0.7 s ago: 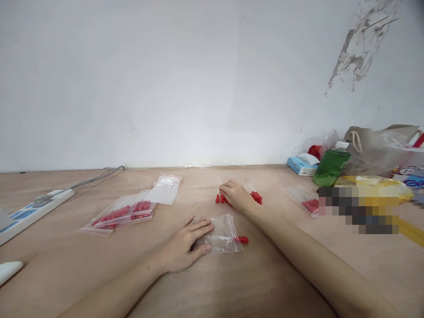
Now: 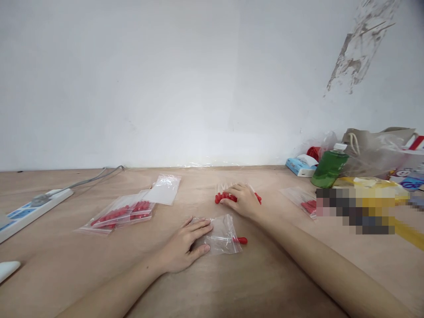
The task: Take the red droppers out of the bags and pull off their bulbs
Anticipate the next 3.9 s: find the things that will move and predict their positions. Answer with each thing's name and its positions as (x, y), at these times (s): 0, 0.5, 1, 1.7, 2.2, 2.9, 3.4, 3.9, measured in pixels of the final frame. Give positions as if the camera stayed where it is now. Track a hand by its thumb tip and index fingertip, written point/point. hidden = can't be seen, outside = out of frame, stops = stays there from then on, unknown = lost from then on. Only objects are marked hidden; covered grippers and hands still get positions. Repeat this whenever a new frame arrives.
clear zip bag: (219, 234) (218, 234) (216, 238) (214, 237) (205, 241) (166, 186) stops
single red dropper: (236, 239) (236, 239) (254, 182) hidden hidden hidden hidden hidden
clear zip bag: (302, 201) (302, 201) (302, 201) (302, 201) (302, 200) (261, 234) (245, 240) (242, 228)
bunch of red droppers: (306, 205) (306, 205) (306, 205) (306, 205) (283, 217) (249, 234) (239, 239) (236, 228)
left hand: (209, 248)/(216, 227) (209, 248)/(216, 224) (206, 240)/(214, 234) (210, 236)/(220, 224) (202, 226)/(198, 218) (159, 185)/(156, 180) (217, 263)/(227, 243) (221, 226)/(214, 219)
right hand: (224, 200)/(224, 196) (245, 244)/(246, 238) (258, 183)/(261, 183) (273, 193)/(276, 195) (309, 209)/(303, 204) (251, 226)/(249, 223) (254, 241)/(257, 246) (233, 248)/(224, 217)

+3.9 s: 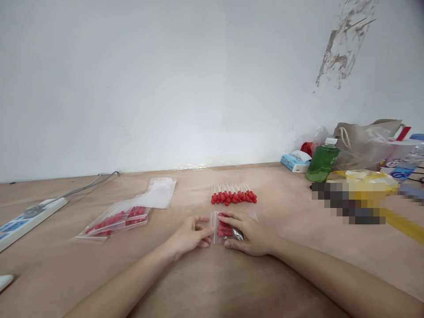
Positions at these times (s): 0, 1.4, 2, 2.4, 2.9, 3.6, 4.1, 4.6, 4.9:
clear zip bag: (231, 228) (234, 243) (232, 239) (228, 228) (228, 229) (227, 230) stops
small bunch of red droppers: hidden hidden hidden hidden hidden (216, 228) (179, 227) (197, 191) (202, 197)
bunch of red droppers: (227, 229) (228, 240) (224, 236) (222, 227) stops
left hand: (216, 227)/(210, 220) (216, 232)/(221, 226) (214, 225)/(215, 225) (205, 226)/(212, 228) (212, 235)/(213, 233) (205, 233)/(211, 234) (171, 229)/(175, 226) (198, 196)/(198, 195) (210, 205)/(208, 197)
right hand: (228, 248)/(220, 217) (218, 227)/(213, 233) (219, 224)/(215, 228) (242, 243)/(240, 233) (241, 238)/(240, 231) stops

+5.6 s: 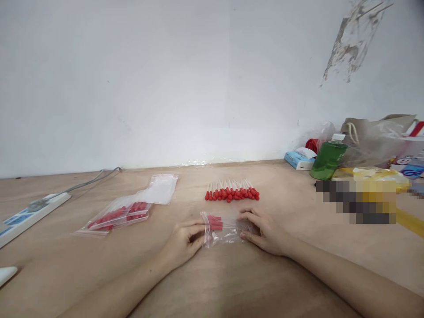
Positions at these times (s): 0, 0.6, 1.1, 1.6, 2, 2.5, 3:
bunch of red droppers: (221, 223) (222, 232) (214, 228) (194, 218) (171, 184) (216, 191) (213, 190)
left hand: (207, 234)/(215, 230) (215, 240)/(214, 229) (210, 234)/(213, 227) (192, 220)/(194, 211) (169, 187)/(170, 179) (214, 194)/(223, 190) (209, 195)/(209, 189)

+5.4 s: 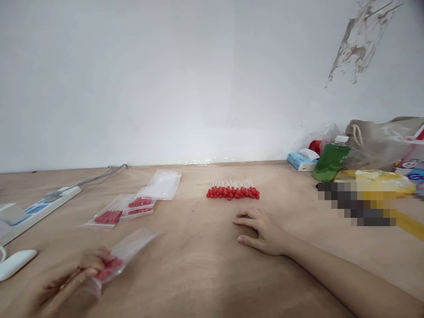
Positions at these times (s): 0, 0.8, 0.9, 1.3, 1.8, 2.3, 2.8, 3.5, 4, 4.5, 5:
clear zip bag: (121, 259) (232, 227) (232, 227) (231, 226) (234, 237) (226, 239) (225, 241) (225, 227) stops
bunch of red droppers: (117, 262) (227, 229) (227, 229) (227, 226) (226, 233) (222, 233) (220, 235) (221, 227) (220, 229) (219, 228) (219, 226)
left hand: (99, 273)/(113, 273) (216, 217)/(209, 208) (218, 221)/(209, 210) (219, 224)/(217, 217) (218, 231)/(216, 223) (212, 227)/(215, 221) (207, 222)/(206, 218) (211, 225)/(214, 226) (212, 238)/(210, 232) (213, 232)/(215, 232) (207, 230)/(211, 228)
right hand: (241, 241)/(233, 223) (239, 246)/(228, 220) (239, 246)/(228, 220) (238, 239)/(228, 221) (218, 222)/(207, 224) (214, 219)/(211, 226) (215, 221)/(211, 226) (236, 233)/(235, 225) (237, 232)/(233, 226) stops

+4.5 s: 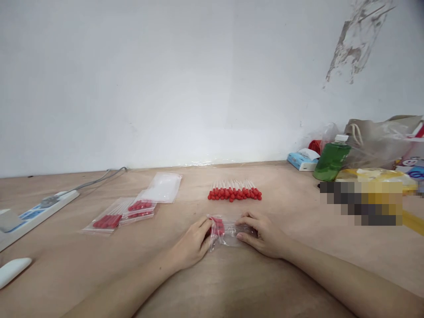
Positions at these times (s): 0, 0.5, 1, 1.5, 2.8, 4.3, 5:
bunch of red droppers: (223, 230) (222, 228) (222, 228) (211, 227) (202, 189) (206, 193) (206, 193)
left hand: (216, 235)/(218, 234) (210, 232)/(214, 231) (213, 235)/(215, 229) (207, 228)/(210, 230) (207, 193)/(206, 190) (199, 220)/(201, 221) (209, 226)/(211, 219)

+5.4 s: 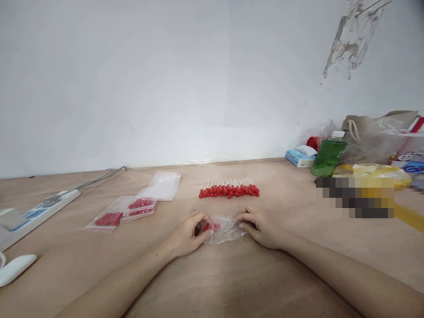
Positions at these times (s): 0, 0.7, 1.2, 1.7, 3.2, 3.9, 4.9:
clear zip bag: (224, 229) (222, 225) (222, 225) (222, 225) (221, 225) (221, 235) (164, 186)
small bunch of red droppers: (214, 227) (171, 190) (206, 183) (200, 183) (201, 191) stops
left hand: (211, 230)/(212, 227) (168, 190)/(167, 189) (203, 188)/(209, 174) (204, 185)/(203, 176) (208, 202)/(211, 199) (209, 228)/(216, 223) (142, 192)/(133, 192)
right hand: (242, 225)/(234, 225) (242, 227)/(233, 221) (241, 227)/(233, 222) (241, 227)/(233, 222) (241, 224)/(233, 223) (243, 253)/(227, 226) (242, 237)/(232, 215)

